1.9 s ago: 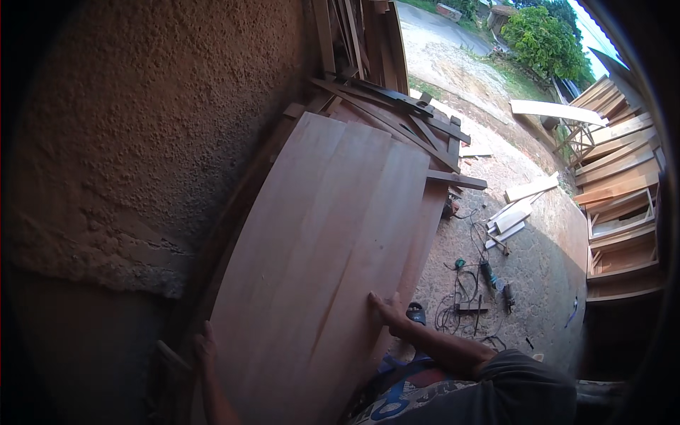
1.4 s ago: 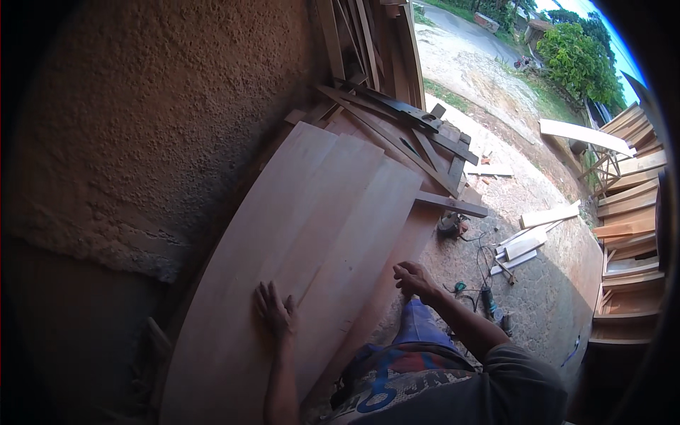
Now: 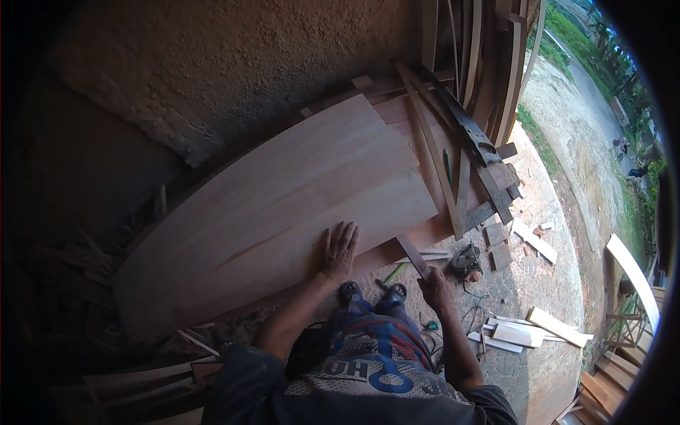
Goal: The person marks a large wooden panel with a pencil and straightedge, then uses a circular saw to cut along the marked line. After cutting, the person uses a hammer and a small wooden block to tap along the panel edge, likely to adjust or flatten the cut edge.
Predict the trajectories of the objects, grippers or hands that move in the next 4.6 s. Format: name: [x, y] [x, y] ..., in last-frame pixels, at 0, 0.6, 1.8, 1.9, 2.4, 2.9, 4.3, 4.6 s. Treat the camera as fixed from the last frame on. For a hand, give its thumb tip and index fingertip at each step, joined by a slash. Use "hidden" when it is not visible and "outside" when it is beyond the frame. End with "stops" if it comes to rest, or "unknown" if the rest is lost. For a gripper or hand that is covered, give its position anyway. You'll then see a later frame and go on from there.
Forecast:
large light wooden panel: [271, 218] [271, 218] [285, 213] [288, 208] [296, 192] [291, 186] [286, 175] [287, 173]
green pencil: [447, 167] [447, 167] [379, 106] [376, 108] [366, 97] [363, 92] stops
long narrow wooden batten: [412, 255] [308, 114] stops
left hand: [351, 251]/[356, 227] [349, 255]/[353, 231] [335, 117]/[331, 121] [335, 119]/[331, 120] [334, 126]/[331, 121] [328, 129]/[329, 123] stops
right hand: [420, 281]/[429, 270] [448, 231]/[446, 224] [377, 103]/[377, 107] [373, 103]/[370, 109] [378, 116]/[382, 113] [376, 113]/[382, 114] stops

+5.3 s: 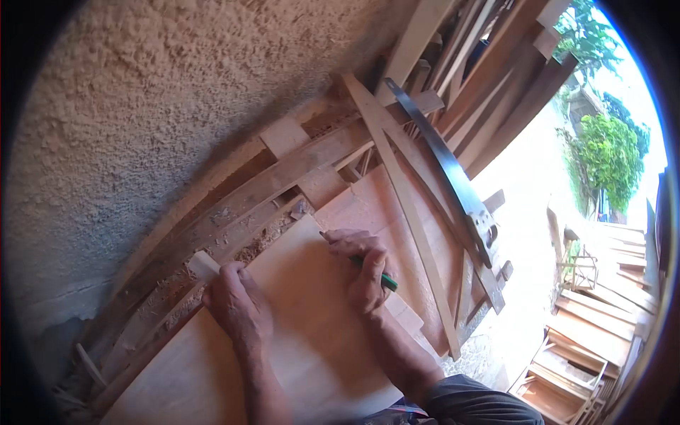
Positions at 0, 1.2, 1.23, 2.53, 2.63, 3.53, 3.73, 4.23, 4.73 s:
large light wooden panel: [239, 367] [246, 407] stops
green pencil: [360, 261] hidden hidden [432, 356] [436, 359] [438, 356] [443, 361] [471, 346] [373, 242]
triangular wooden straightedge jig: [436, 218] [427, 271] [428, 270] [344, 320] [343, 319] [345, 315] [350, 319] [337, 312] [342, 312]
left hand: [243, 272]/[241, 268] [341, 355]/[324, 342] [342, 356]/[324, 343] [364, 341]/[341, 328] [365, 342]/[342, 329] [369, 340]/[347, 325] [369, 339]/[346, 325] [369, 339]/[345, 324] [382, 346]/[376, 324]
right hand: [388, 255]/[346, 246] [472, 304]/[481, 294] [472, 307]/[482, 297] [423, 363]/[422, 363] [426, 365]/[426, 365] [428, 361]/[427, 364] [433, 366]/[434, 370] [477, 349]/[460, 341] [370, 243]/[359, 236]

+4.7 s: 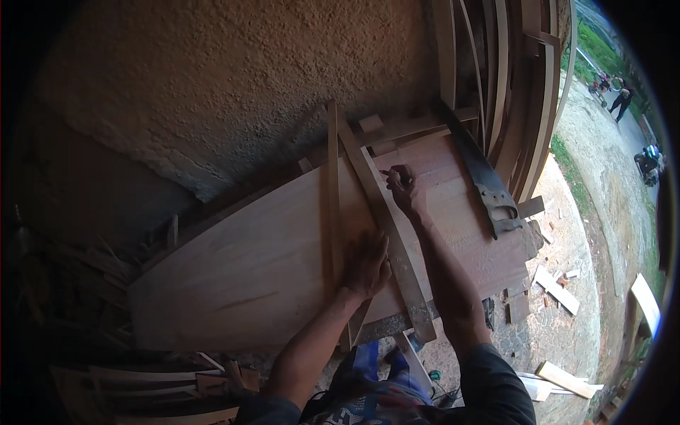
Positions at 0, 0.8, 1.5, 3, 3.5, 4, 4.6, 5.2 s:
green pencil: [395, 175] [376, 168] hidden hidden hidden hidden hidden hidden
triangular wooden straightedge jig: [370, 228] [372, 231] [377, 236] [377, 238] [377, 238] [375, 247] [345, 264] [344, 264]
long narrow wooden batten: [413, 361] [413, 361] [413, 361] [395, 354] [387, 356] [394, 374] stops
left hand: [385, 264]/[385, 236] [384, 266]/[384, 239] [380, 263]/[379, 236] [291, 192]/[286, 187] [292, 187]/[284, 184] [374, 293]/[362, 263] [343, 284]/[332, 260] [341, 282]/[331, 259]
right hand: [390, 171]/[389, 172] [372, 173]/[377, 173] [431, 311]/[436, 310] [392, 370]/[404, 356] [385, 370]/[398, 354] [437, 321]/[424, 326] [389, 334]/[386, 345] [388, 335]/[385, 343]

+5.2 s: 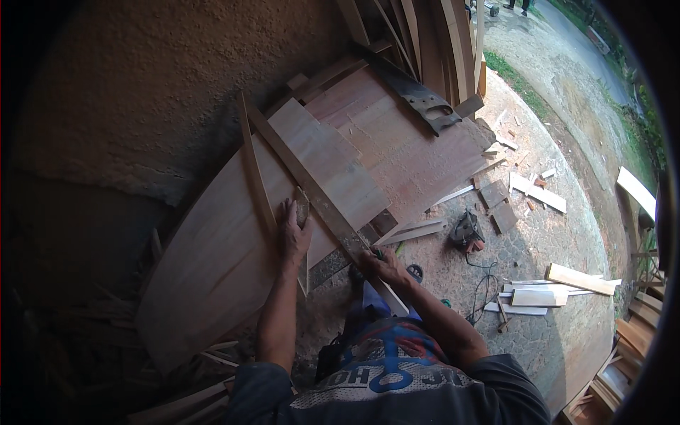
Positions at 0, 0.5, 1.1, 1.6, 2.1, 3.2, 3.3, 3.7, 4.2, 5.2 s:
triangular wooden straightedge jig: [303, 197] [304, 192] [300, 195] [302, 199] [278, 218] [291, 199] [293, 203] [306, 198] stops
circular saw: [465, 234] [465, 234] [465, 234] [465, 234] [465, 234] [481, 249] [478, 256] [474, 269] [436, 254] [433, 251]
left hand: [308, 218]/[293, 201] [311, 214]/[294, 199] [309, 213]/[292, 199] [305, 209]/[288, 195] [278, 219]/[262, 208] [293, 214]/[276, 199] [294, 220]/[277, 205] [309, 211]/[293, 197] stops
right hand: [366, 253]/[367, 264] [379, 252]/[382, 251] [391, 171]/[380, 161] [438, 276]/[443, 263] [445, 281]/[445, 282] [471, 259]/[467, 244] [476, 263]/[474, 248] [485, 282]/[483, 271] [438, 282]/[447, 260] [433, 277]/[442, 255]

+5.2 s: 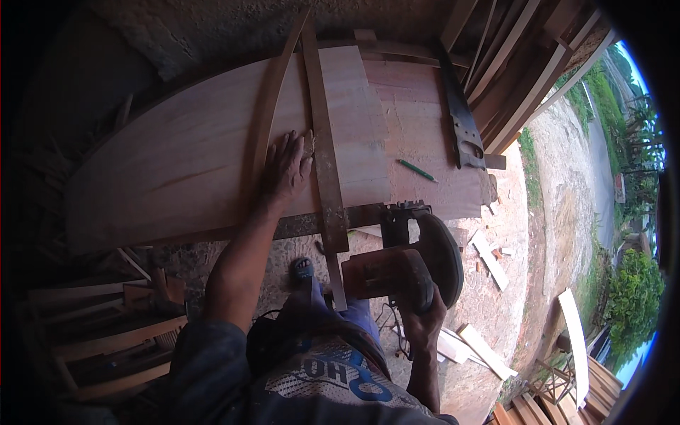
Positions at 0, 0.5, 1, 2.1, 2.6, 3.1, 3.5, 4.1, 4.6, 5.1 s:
triangular wooden straightedge jig: [313, 147] [313, 142] [312, 140] [315, 139] [314, 137] [316, 135] [318, 134] [313, 130] [313, 129] [311, 122]
circular saw: [407, 268] [373, 260] [374, 256] [374, 235] [371, 230] [366, 210] [365, 191] [360, 168] [356, 151] [354, 132]
left hand: [308, 160]/[299, 137] [311, 160]/[302, 138] [312, 160]/[303, 138] [315, 160]/[305, 139] [314, 161]/[303, 138] [314, 165]/[304, 139] [317, 165]/[305, 140] [307, 170]/[304, 139] [310, 174]/[308, 137] [312, 170]/[308, 135]
right hand: [400, 294]/[416, 277] [363, 289]/[377, 271] [360, 294]/[372, 276] [369, 270]/[369, 263] [368, 265]/[371, 257] [360, 239]/[360, 233] [356, 221]/[358, 211] [347, 191]/[349, 171] [344, 174]/[346, 153] [339, 146]/[340, 128]

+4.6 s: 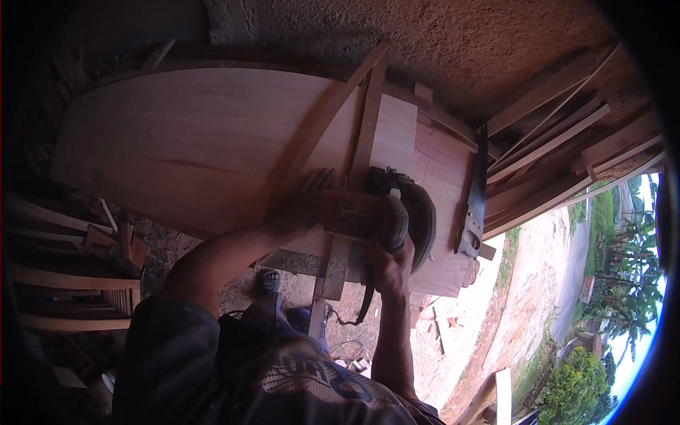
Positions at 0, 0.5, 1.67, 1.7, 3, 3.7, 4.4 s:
circular saw: [382, 217] [389, 198] [396, 151] [396, 150] [403, 114] [405, 106] [405, 87]
right hand: [369, 241]/[377, 219] [375, 213]/[381, 193] [385, 159]/[387, 138] [385, 158]/[388, 137] [390, 112]/[394, 103] [392, 100]/[395, 91] [397, 80]/[399, 77]

